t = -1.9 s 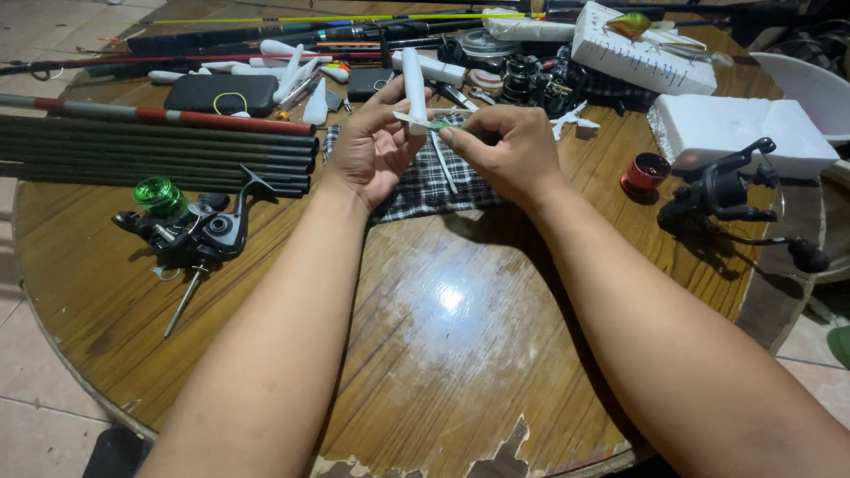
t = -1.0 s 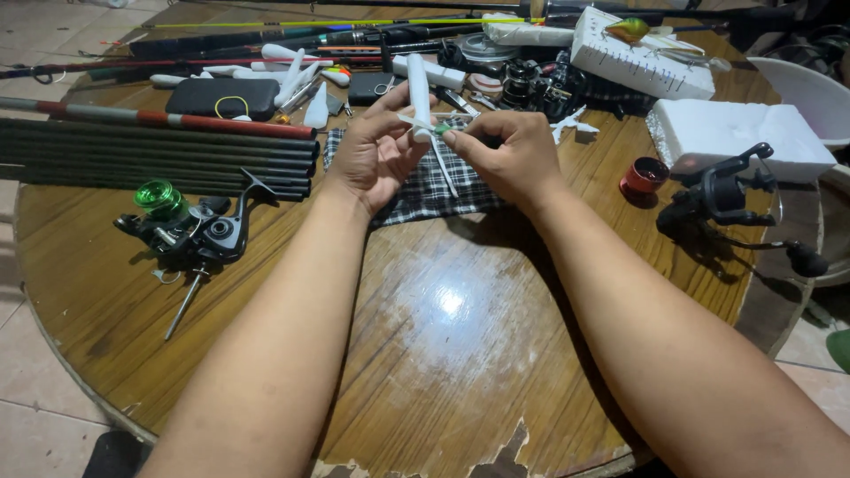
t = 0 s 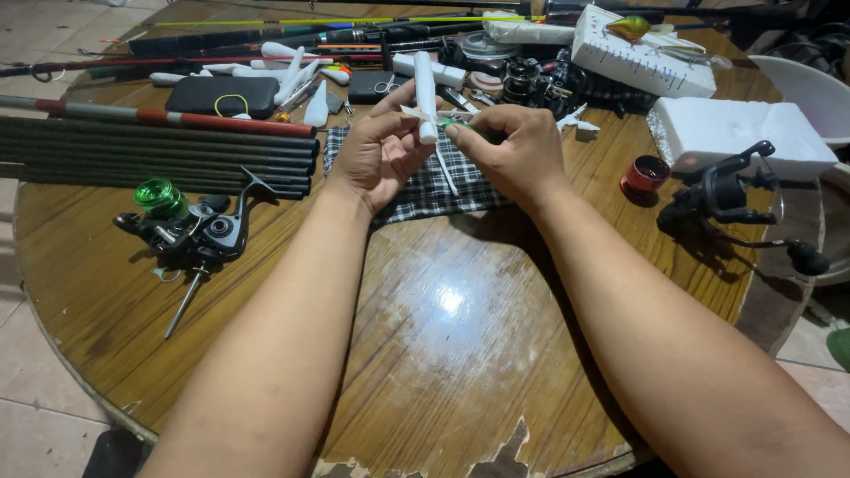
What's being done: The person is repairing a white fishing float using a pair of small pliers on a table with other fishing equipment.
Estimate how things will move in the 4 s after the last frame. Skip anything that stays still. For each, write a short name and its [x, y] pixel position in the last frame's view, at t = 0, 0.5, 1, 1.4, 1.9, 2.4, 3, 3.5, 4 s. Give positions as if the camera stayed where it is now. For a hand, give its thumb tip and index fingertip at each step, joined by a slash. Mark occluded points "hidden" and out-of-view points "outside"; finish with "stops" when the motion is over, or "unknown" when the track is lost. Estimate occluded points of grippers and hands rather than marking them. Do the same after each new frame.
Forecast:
green utility knife: [454, 122] [460, 117] [462, 115] [466, 110] [468, 112] [463, 119] [464, 117] [465, 111] [470, 107]
right hand: [450, 127]/[466, 141] [454, 121]/[469, 140] [456, 117]/[468, 129] [461, 112]/[473, 124] [461, 114]/[476, 129] [459, 121]/[470, 134] [459, 118]/[472, 133] [462, 113]/[475, 124] [463, 109]/[478, 125]

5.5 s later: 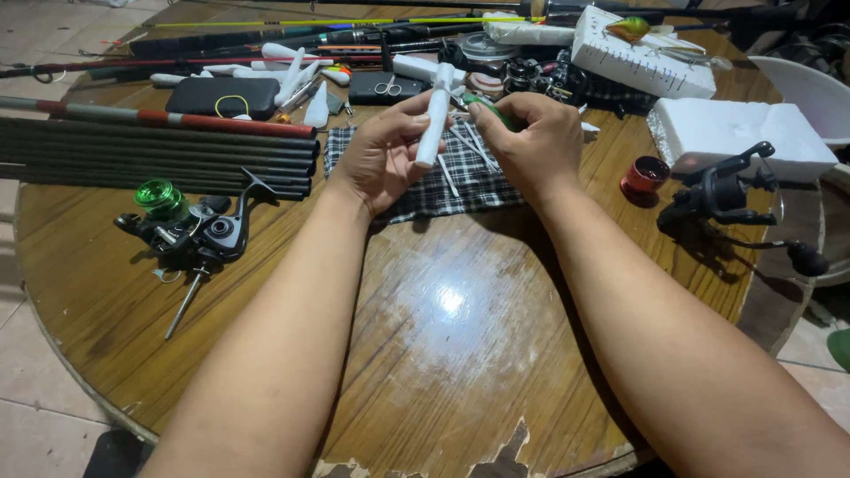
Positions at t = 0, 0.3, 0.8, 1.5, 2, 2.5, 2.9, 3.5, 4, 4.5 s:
white foam float stick: [436, 116] [432, 114] [434, 117] [424, 105] [406, 99] [406, 98] [407, 96] [409, 93] [416, 98] [426, 111]
green utility knife: [482, 106] [485, 101] [487, 97] [504, 100] [505, 102] [495, 102] [479, 103] [462, 116] stops
left hand: [427, 121]/[439, 95] [422, 118]/[438, 92] [425, 122]/[443, 93] [413, 113]/[430, 89] [398, 105]/[406, 86] [398, 106]/[407, 86] [400, 101]/[409, 85] [408, 105]/[407, 82] [411, 108]/[414, 80] [420, 119]/[429, 93]
right hand: [477, 104]/[484, 116] [476, 100]/[490, 122] [479, 95]/[489, 114] [493, 97]/[497, 110] [505, 126]/[504, 124] [481, 120]/[496, 128] [466, 110]/[480, 129] [458, 122]/[474, 150] [458, 124]/[463, 131] [461, 128]/[466, 132]

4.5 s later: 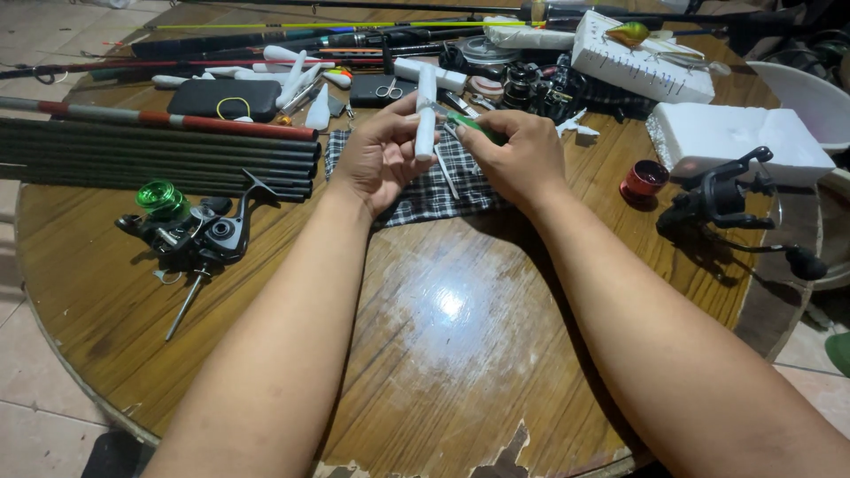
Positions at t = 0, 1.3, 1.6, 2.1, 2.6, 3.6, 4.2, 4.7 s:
white foam float stick: [426, 112] [433, 109] [427, 105] [434, 112] [437, 121] [417, 98] stops
green utility knife: [466, 122] [465, 116] [469, 112] [475, 111] [474, 115] [463, 118] [453, 130] [450, 136]
left hand: [420, 119]/[429, 94] [427, 116]/[439, 97] [421, 114]/[432, 89] [425, 120]/[437, 95] [425, 130]/[440, 103] [413, 107]/[415, 84] [406, 111]/[406, 76] [407, 112]/[408, 81]
right hand: [461, 129]/[466, 133] [459, 121]/[465, 125] [463, 117]/[469, 125] [468, 117]/[475, 121] [468, 122]/[474, 120] [464, 122]/[460, 139] [452, 136]/[455, 145] [448, 144]/[454, 150]

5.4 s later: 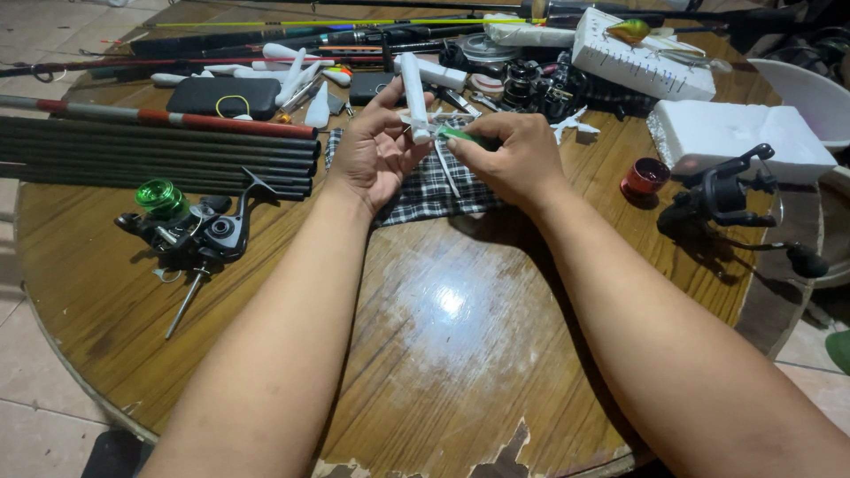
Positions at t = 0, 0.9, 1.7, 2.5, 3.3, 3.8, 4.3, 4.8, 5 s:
white foam float stick: [414, 98] [411, 91] [417, 93] [417, 93] [424, 101] [429, 102] [430, 102] [432, 105] [437, 107]
green utility knife: [454, 133] [458, 123] [455, 128] [463, 121] [466, 125] [467, 119] [469, 114] stops
left hand: [406, 112]/[410, 77] [404, 108]/[404, 70] [409, 112]/[409, 71] [407, 112]/[408, 67] [415, 120]/[419, 76] [421, 118]/[426, 74] [421, 120]/[425, 73] [423, 122]/[426, 73] [427, 125]/[433, 77]
right hand: [452, 142]/[455, 141] [455, 129]/[457, 131] [449, 134]/[454, 134] [459, 127]/[462, 127] [462, 133]/[464, 132] [462, 126]/[464, 127] [466, 120]/[469, 124] stops

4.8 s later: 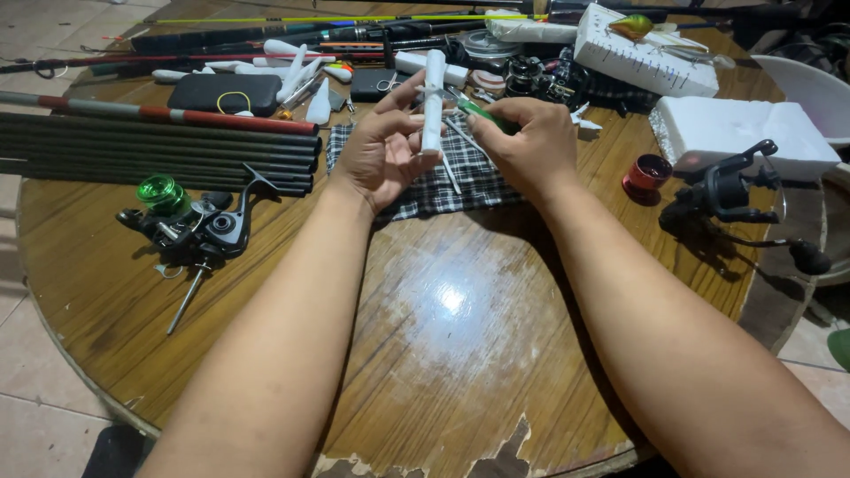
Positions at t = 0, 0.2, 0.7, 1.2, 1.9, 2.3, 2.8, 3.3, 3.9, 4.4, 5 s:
white foam float stick: [433, 104] [438, 105] [433, 102] [434, 103] [433, 104] [437, 111] [438, 116] [434, 113] [444, 121] [451, 125] [438, 116]
green utility knife: [475, 109] [474, 110] [487, 102] [470, 111] [483, 104] [478, 109] [481, 112] [481, 110] [487, 105] [488, 101] [497, 100]
left hand: [424, 120]/[428, 71] [428, 124]/[434, 75] [423, 123]/[429, 71] [428, 113]/[433, 76] [425, 117]/[433, 77] [426, 122]/[434, 88] [428, 125]/[436, 94] [423, 123]/[436, 83] [438, 126]/[447, 89] [445, 131]/[456, 94] [430, 128]/[440, 91]
right hand: [471, 114]/[475, 121] [469, 116]/[473, 123] [481, 108]/[483, 117] [465, 116]/[468, 121] [476, 107]/[479, 116] [472, 115]/[478, 119] [472, 116]/[479, 119] [476, 113]/[483, 125] [479, 108]/[485, 116] [481, 103]/[486, 113] [492, 104]/[494, 117]

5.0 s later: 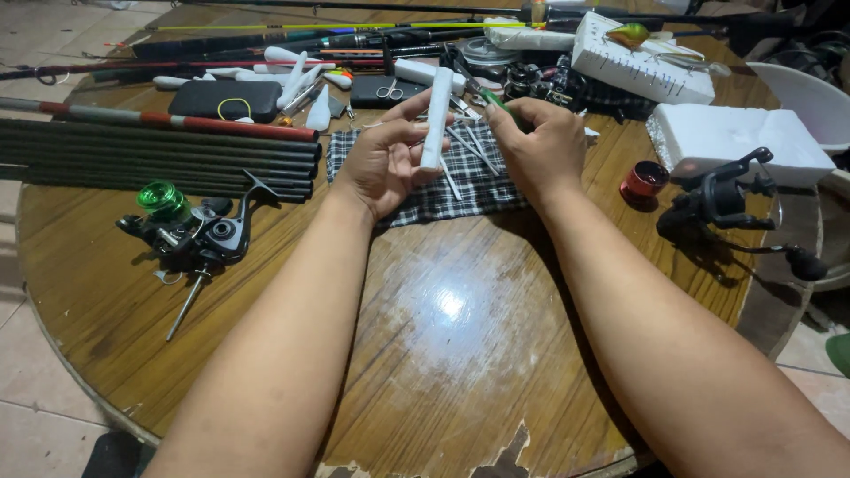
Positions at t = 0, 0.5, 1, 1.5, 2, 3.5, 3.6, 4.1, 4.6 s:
green utility knife: [495, 102] [484, 105] [485, 107] [487, 107] [487, 105] [479, 115] stops
right hand: [491, 106]/[493, 119] [486, 104]/[489, 132] [490, 104]/[487, 121] [491, 99]/[487, 112] [489, 98]/[485, 110] [481, 107]/[479, 111] [482, 107]/[480, 111] [479, 105]/[478, 120] [475, 105]/[475, 117]

